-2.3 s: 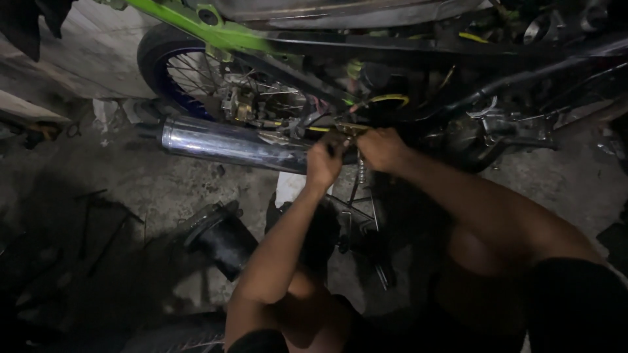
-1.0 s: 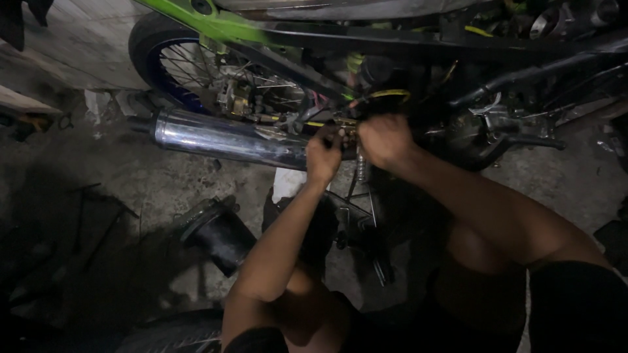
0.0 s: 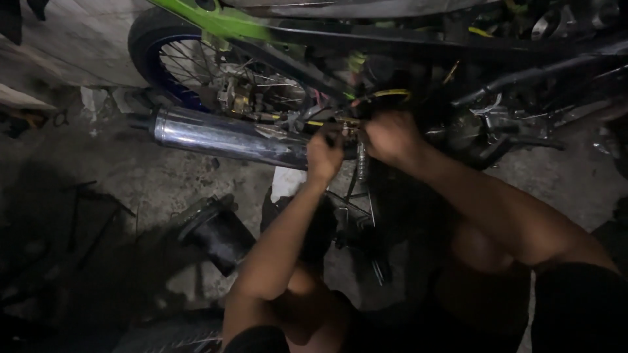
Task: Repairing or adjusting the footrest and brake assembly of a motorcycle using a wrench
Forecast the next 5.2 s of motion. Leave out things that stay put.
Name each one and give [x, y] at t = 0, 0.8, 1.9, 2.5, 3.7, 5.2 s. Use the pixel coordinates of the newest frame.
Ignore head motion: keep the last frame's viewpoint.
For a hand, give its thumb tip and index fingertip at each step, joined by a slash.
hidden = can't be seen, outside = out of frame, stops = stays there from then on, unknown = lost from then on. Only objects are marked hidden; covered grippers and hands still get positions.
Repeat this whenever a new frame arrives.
small silver wrench: [360, 126] [355, 134] [361, 127] [363, 140] [358, 138] [363, 136]
right hand: [368, 146]/[377, 137] [361, 142]/[369, 147] [369, 135]/[377, 136] [370, 156]/[376, 153] [365, 156]/[376, 153] [378, 157]/[382, 149]

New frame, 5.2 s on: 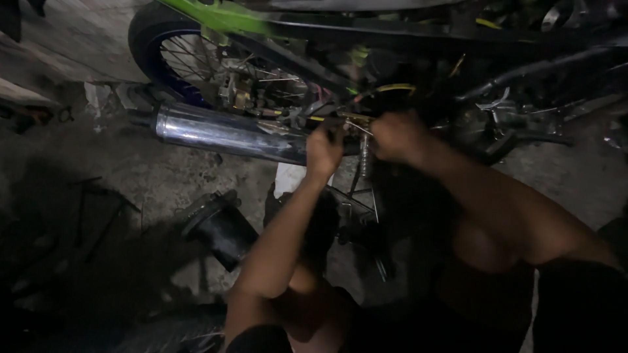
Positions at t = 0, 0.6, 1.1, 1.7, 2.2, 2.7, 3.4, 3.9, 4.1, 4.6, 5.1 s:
small silver wrench: [365, 130] [363, 126] [365, 138] [362, 123] [360, 131] [366, 134] [366, 125] [357, 136] [364, 133] [359, 119] [359, 131]
right hand: [380, 152]/[384, 144] [370, 138]/[384, 138] [377, 154]/[383, 153] [371, 139]/[379, 131] [363, 141]/[378, 144] [383, 156]/[388, 151] [375, 137]/[377, 134] [364, 145]/[376, 150] [374, 154]/[386, 151] [360, 135]/[369, 124] [368, 144]/[378, 144]

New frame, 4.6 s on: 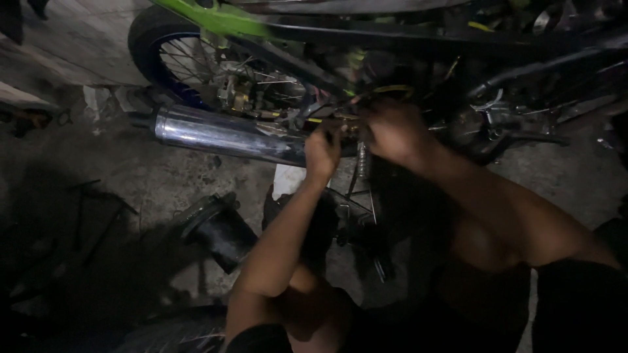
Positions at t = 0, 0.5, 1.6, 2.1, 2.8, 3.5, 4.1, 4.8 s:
small silver wrench: [358, 121] [358, 133] [366, 129] [356, 138] [360, 122] [354, 140] [360, 124] [355, 139]
right hand: [358, 137]/[368, 126] [367, 147]/[377, 147] [375, 146]/[384, 141] [364, 153]/[378, 156] [363, 128]/[369, 116] [362, 155]/[374, 154] [370, 143]/[379, 134] [364, 168]/[375, 161]

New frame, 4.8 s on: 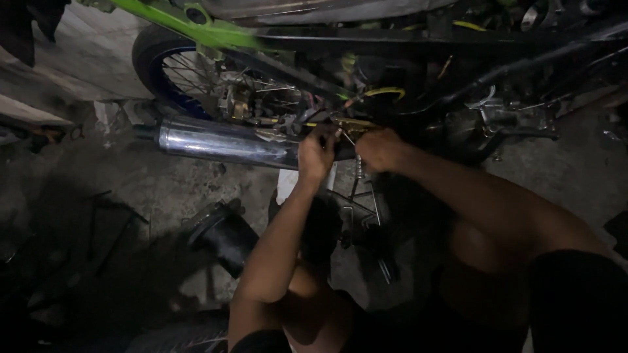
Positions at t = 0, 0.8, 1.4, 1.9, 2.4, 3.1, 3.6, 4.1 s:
small silver wrench: [352, 141] [351, 123] [352, 141] [357, 135] [355, 126] [357, 154] [352, 126] [359, 136]
right hand: [362, 170]/[373, 161] [364, 139]/[362, 126] [361, 157]/[368, 155] [365, 161]/[377, 151] [367, 136]/[376, 130] [370, 173]/[380, 167] [364, 143]/[373, 136] [371, 143]/[375, 144]

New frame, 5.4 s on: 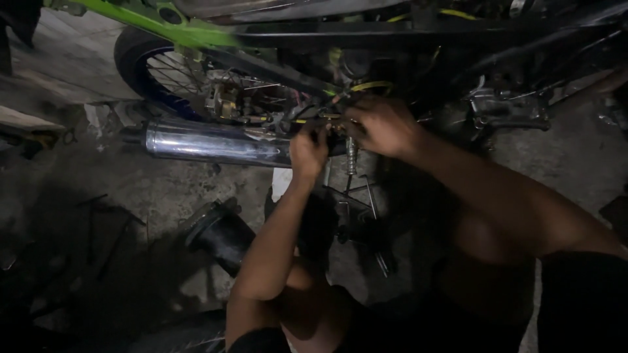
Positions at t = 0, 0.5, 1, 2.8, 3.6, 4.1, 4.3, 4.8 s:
small silver wrench: [342, 122] [352, 128] [357, 129] [351, 115] [364, 121] [365, 113] stops
right hand: [348, 127]/[351, 121] [364, 141]/[374, 139] [375, 143]/[380, 140] [368, 120]/[360, 108] [377, 135]/[386, 131] [376, 129]/[387, 124] [375, 132]/[386, 126] [371, 132]/[383, 120]

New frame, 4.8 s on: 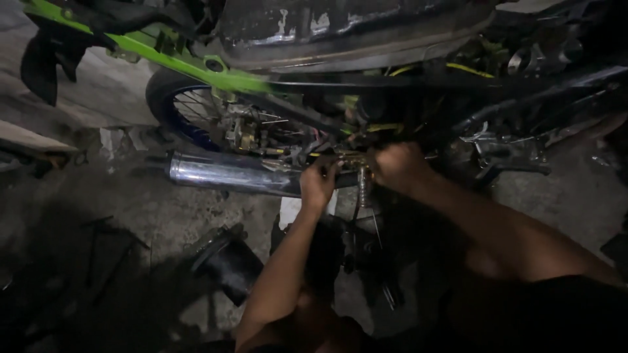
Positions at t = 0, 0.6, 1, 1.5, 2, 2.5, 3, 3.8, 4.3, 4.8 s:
small silver wrench: [365, 159] [366, 160] [366, 156] [361, 161] [362, 164] [357, 163] [357, 165] stops
left hand: [341, 163]/[335, 167] [341, 162]/[340, 164] [340, 164]/[337, 164] [338, 164]/[337, 164] [338, 172]/[339, 168] [348, 185]/[348, 182] [335, 176]/[332, 175] [339, 173]/[329, 175] [336, 173]/[329, 168] [337, 168]/[330, 175]
right hand: [372, 177]/[384, 167] [380, 177]/[390, 176] [383, 177]/[385, 173] [383, 176]/[389, 181] [375, 172]/[380, 170] [364, 174]/[360, 154] [371, 165]/[385, 169] [369, 167]/[383, 172] [365, 191]/[374, 176] [364, 187]/[376, 184]

